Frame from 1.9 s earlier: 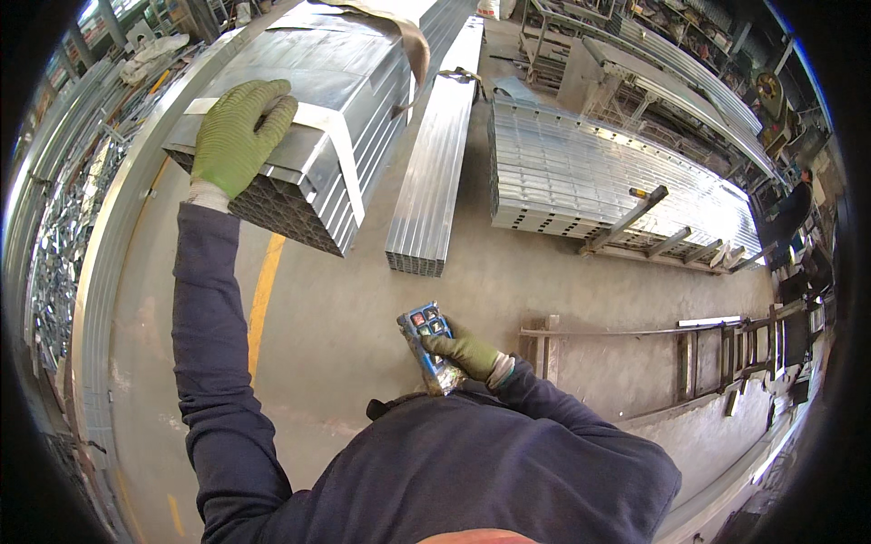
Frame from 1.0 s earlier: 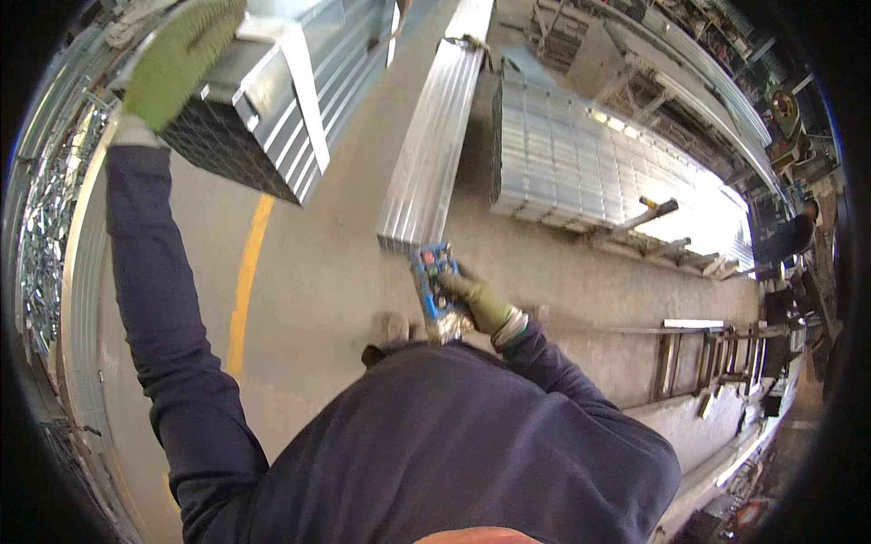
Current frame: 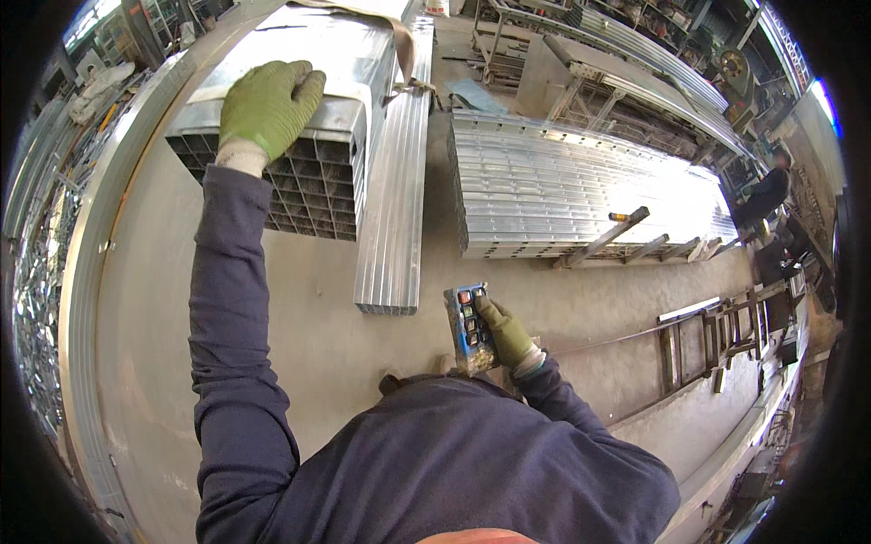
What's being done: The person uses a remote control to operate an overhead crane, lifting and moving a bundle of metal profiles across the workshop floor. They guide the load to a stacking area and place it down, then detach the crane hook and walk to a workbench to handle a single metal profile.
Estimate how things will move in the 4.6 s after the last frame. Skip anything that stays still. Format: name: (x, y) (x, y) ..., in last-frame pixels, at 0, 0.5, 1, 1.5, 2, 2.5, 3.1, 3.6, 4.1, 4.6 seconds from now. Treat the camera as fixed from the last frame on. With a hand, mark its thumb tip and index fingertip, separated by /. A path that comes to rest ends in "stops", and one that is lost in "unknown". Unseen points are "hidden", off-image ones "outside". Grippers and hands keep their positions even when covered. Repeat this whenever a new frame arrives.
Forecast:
blue crane remote control: (471, 328) (486, 282) (496, 251) (492, 221) (492, 197) (479, 181) (478, 188) (471, 193) (477, 208) (481, 234)
strapped bundle of square metal tubes: (310, 88) (366, 53) (396, 40) (408, 31) (405, 27) (369, 83) (370, 77) stops
left hand: (316, 74)/(301, 67) (350, 82)/(338, 72) (361, 79)/(351, 69) (369, 73)/(360, 64) (375, 74)/(370, 62) (358, 129)/(354, 114) (356, 155)/(348, 144) (357, 149)/(350, 139) (360, 139)/(353, 131) (364, 127)/(357, 123)
right hand: (481, 296)/(462, 301) (495, 255)/(477, 264) (506, 220)/(484, 236) (499, 190)/(477, 208) (497, 163)/(475, 184) (487, 152)/(470, 171) (477, 163)/(469, 179) (461, 175)/(459, 185) (470, 191)/(466, 197) (479, 235)/(480, 219)

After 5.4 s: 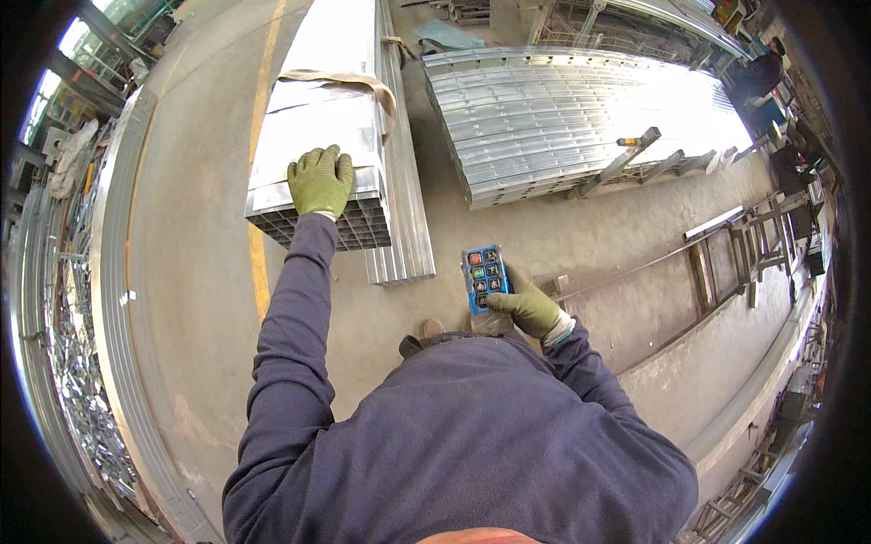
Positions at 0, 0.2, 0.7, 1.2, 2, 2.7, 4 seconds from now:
blue crane remote control: (486, 286) (487, 285) (498, 284) (510, 277) (512, 273) (522, 279) (532, 279)
strapped bundle of square metal tubes: (327, 102) (326, 100) (329, 97) (332, 88) (339, 73) (344, 71) (339, 83)
left hand: (345, 158)/(334, 150) (347, 155)/(335, 147) (348, 153)/(332, 145) (350, 161)/(336, 152) (356, 171)/(341, 161) (356, 178)/(341, 169) (352, 186)/(343, 180)
right hand: (489, 300)/(483, 263) (493, 277)/(483, 261) (504, 264)/(492, 260) (517, 255)/(505, 256) (519, 247)/(506, 250) (531, 254)/(518, 255) (541, 256)/(530, 257)

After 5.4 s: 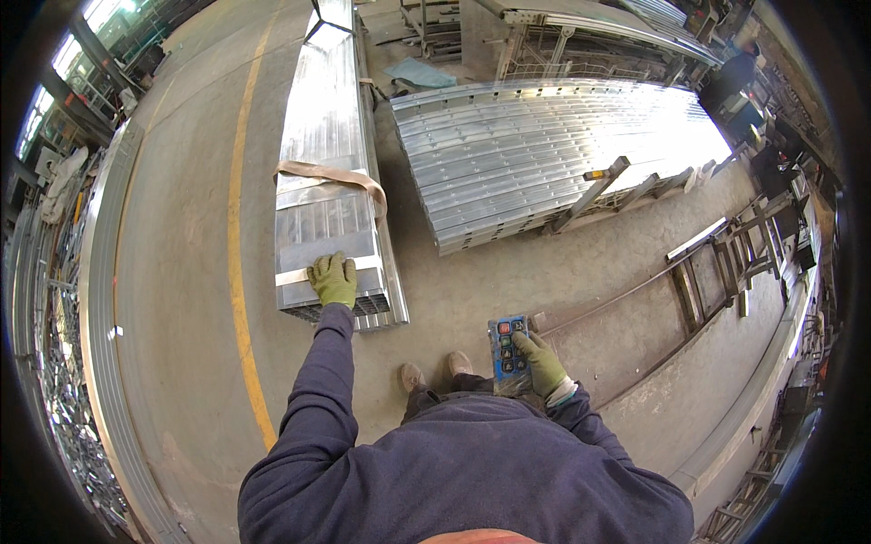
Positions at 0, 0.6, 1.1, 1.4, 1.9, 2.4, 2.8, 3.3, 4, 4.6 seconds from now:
blue crane remote control: (510, 354) (520, 357) (511, 353) (511, 356) (523, 367) (519, 366) (508, 375) (510, 384) (508, 382) (511, 373)
strapped bundle of square metal tubes: (327, 156) (333, 161) (331, 163) (334, 161) (339, 166) (340, 175) (340, 178) (344, 181) (338, 179) (338, 188)
left hand: (350, 261)/(340, 255) (359, 275)/(346, 266) (359, 280)/(343, 267) (360, 279)/(344, 265) (364, 285)/(351, 275) (311, 280)/(292, 287) (312, 283)/(292, 289) (314, 288)/(295, 296) (308, 286)/(291, 294) (308, 303)/(301, 317)
right hand: (517, 335)/(507, 333) (527, 337)/(517, 336) (516, 334)/(507, 335) (516, 338)/(507, 337) (530, 348)/(522, 347) (522, 348)/(516, 351) (514, 356)/(507, 360) (515, 364)/(509, 369) (514, 363)/(506, 366) (516, 355)/(511, 358)

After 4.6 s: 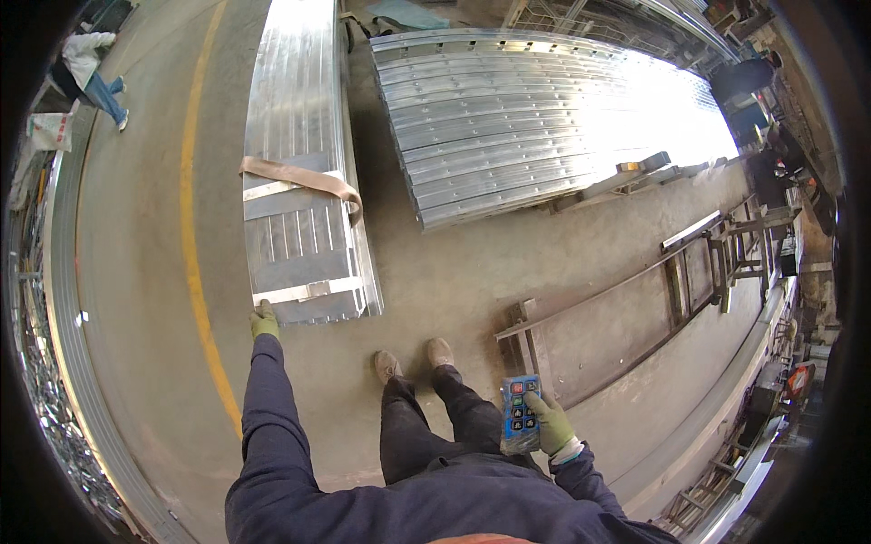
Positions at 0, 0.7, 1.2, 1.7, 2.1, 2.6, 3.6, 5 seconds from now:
blue crane remote control: (521, 412) (517, 403) (457, 391) (318, 382) (186, 376) (148, 299) (195, 93) outside
strapped bundle of square metal tubes: (297, 147) (298, 155) (292, 116) stops
left hand: (265, 297)/(259, 311) (268, 296)/(263, 310) (292, 335)/(282, 337) (306, 468)/(319, 469) (261, 451)/(273, 457) (205, 403)/(215, 413) (206, 100)/(214, 85) outside
right hand: (529, 395)/(519, 392) (524, 383)/(515, 382) (458, 370)/(451, 364) (299, 367)/(302, 361) (167, 362)/(178, 358) (135, 276)/(147, 286) (208, 74)/(207, 85) outside

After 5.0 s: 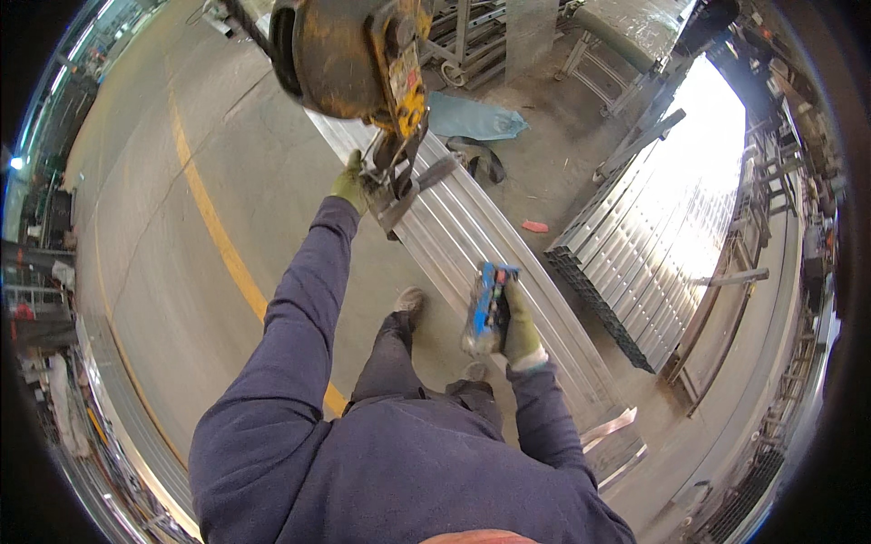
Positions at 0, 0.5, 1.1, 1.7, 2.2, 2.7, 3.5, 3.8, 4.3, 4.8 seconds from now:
blue crane remote control: (489, 307) (405, 183) (445, 158) (473, 380) (506, 503) outside outside outside outside outside
yellow crane hook block: (367, 75) (350, 64) (351, 66) hidden hidden hidden hidden hidden hidden hidden
left hand: (359, 159)/(370, 162) (316, 146)/(322, 150) (324, 164)/(332, 170) (425, 313)/(433, 308) (457, 497)/(489, 483) (491, 524)/(499, 519) outside outside outside outside
right hand: (514, 282)/(485, 280) (437, 162)/(410, 161) (476, 144)/(449, 139) (508, 373)/(493, 361) (538, 520)/(536, 499) outside outside outside outside outside

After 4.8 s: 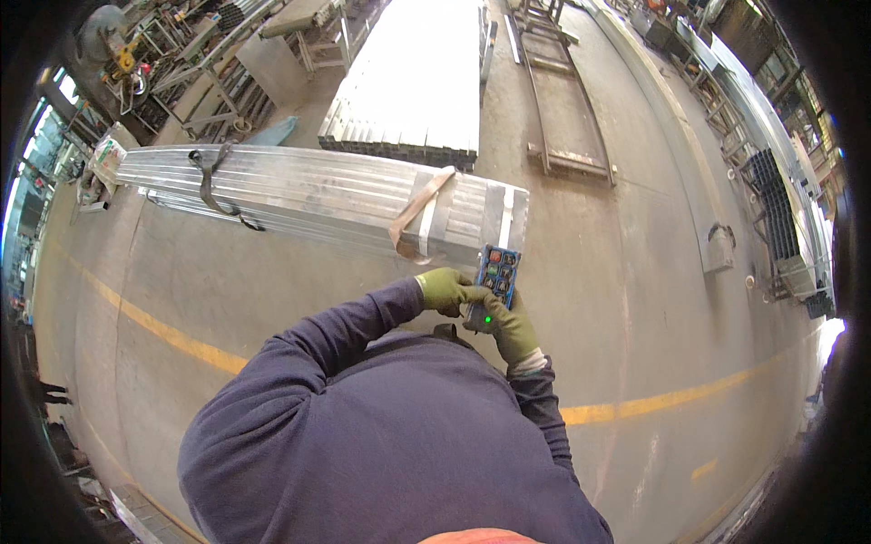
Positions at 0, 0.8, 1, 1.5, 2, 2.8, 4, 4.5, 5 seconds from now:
blue crane remote control: (493, 288) (587, 309) (589, 306) (629, 293) (652, 252) (642, 138) (613, 44) (616, 99) (647, 128)
yellow crane hook block: (109, 49) (109, 49) (109, 49) (109, 49) (109, 49) (109, 49) outside outside outside
left hand: (489, 297)/(477, 304) (529, 307)/(539, 294) (532, 298)/(538, 290) (565, 292)/(570, 293) (602, 251)/(605, 254) (605, 153)/(602, 151) (534, 36)/(535, 31) (610, 120)/(593, 89) (649, 108)/(645, 109)
right hand: (491, 296)/(489, 281) (599, 315)/(582, 307) (600, 315)/(583, 307) (641, 300)/(626, 291) (663, 257)/(649, 252) (652, 137)/(639, 137) (623, 54)/(603, 42) (621, 94)/(610, 93) (652, 121)/(641, 118)

